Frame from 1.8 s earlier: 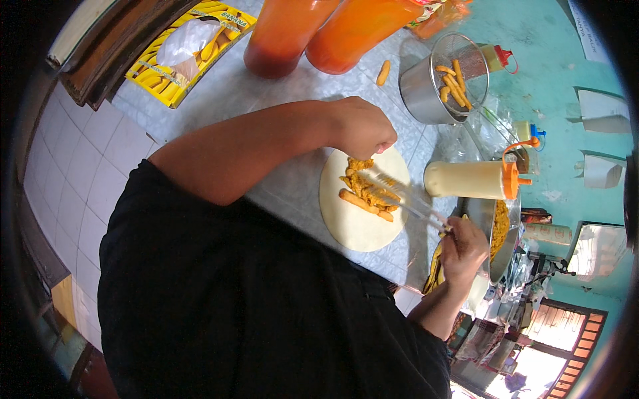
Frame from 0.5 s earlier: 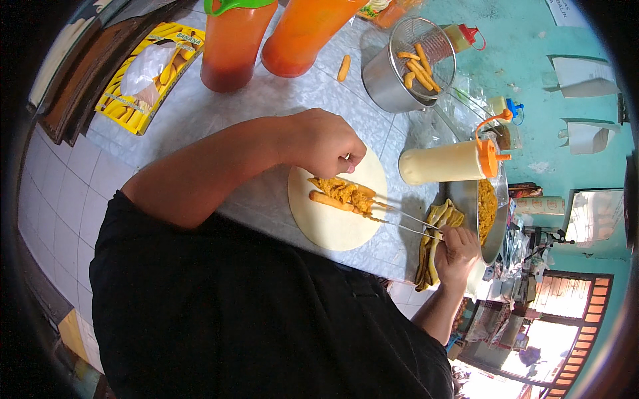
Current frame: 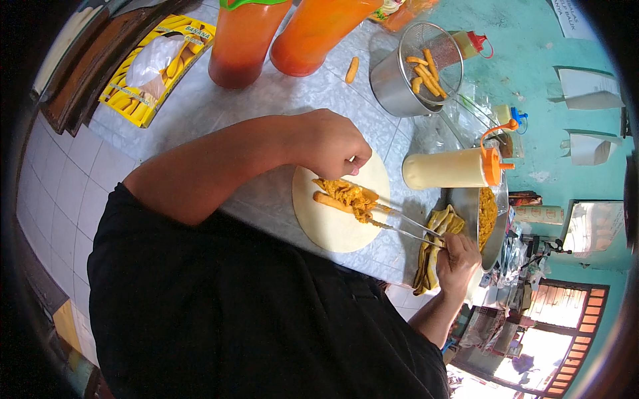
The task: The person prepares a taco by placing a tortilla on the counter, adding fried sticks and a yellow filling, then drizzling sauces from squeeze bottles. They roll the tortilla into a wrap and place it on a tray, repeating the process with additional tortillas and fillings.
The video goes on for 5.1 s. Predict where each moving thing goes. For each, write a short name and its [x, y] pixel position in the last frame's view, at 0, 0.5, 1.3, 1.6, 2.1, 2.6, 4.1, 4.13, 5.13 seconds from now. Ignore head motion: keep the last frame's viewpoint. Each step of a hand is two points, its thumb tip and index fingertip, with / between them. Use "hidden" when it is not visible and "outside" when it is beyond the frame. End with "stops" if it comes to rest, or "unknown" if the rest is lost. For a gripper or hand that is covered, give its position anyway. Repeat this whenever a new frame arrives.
metal tongs: [411, 225] [407, 229] [413, 211] [409, 210] [408, 224] [489, 253] [464, 248] [459, 247] [388, 228]
scoop of yellow filling: hidden hidden hidden hidden hidden hidden [463, 223] [454, 224] [351, 196]
left hand: [348, 171]/[348, 167] [349, 169]/[348, 164] [346, 168]/[346, 163] [344, 166]/[346, 161] [341, 162]/[338, 154] [323, 132]/[325, 131] [327, 124]/[326, 122] [330, 125]/[329, 123] [351, 179]/[353, 172]
right hand: [444, 251]/[445, 240] [444, 249]/[445, 241] [449, 229]/[448, 218] [444, 227]/[443, 218] [442, 244]/[442, 233] [486, 285]/[489, 278] [474, 275]/[475, 266] [470, 276]/[471, 265] [428, 245]/[431, 235]

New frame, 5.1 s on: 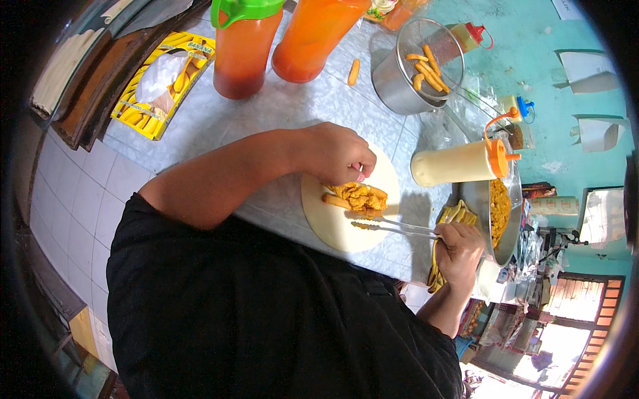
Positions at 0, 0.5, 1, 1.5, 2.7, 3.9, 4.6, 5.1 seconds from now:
metal tongs: [399, 226] [402, 219] [494, 250] [495, 237] hidden hidden hidden hidden
left hand: [359, 180]/[361, 173] [369, 186]/[369, 176] [369, 176]/[374, 164] unknown
right hand: [440, 242]/[441, 232] [437, 237]/[438, 228] [488, 271]/[500, 256] [494, 256]/[505, 247] [413, 258]/[414, 244] [409, 255]/[411, 249] [425, 224]/[428, 215] [386, 229]/[388, 213]

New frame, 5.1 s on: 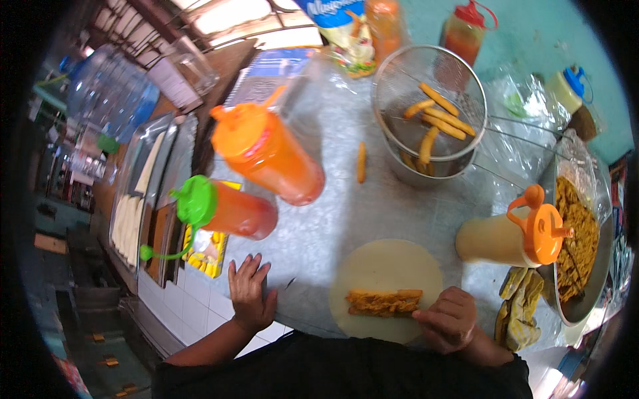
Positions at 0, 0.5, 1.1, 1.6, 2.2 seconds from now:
left hand: [274, 290]/[266, 266] [276, 294]/[270, 268] [279, 290]/[272, 265] [279, 287]/[272, 264] [276, 265]/[272, 249]
right hand: [423, 324]/[418, 314] [423, 327]/[420, 314] [426, 325]/[422, 313] [419, 321]/[415, 314] [453, 252]/[453, 245]

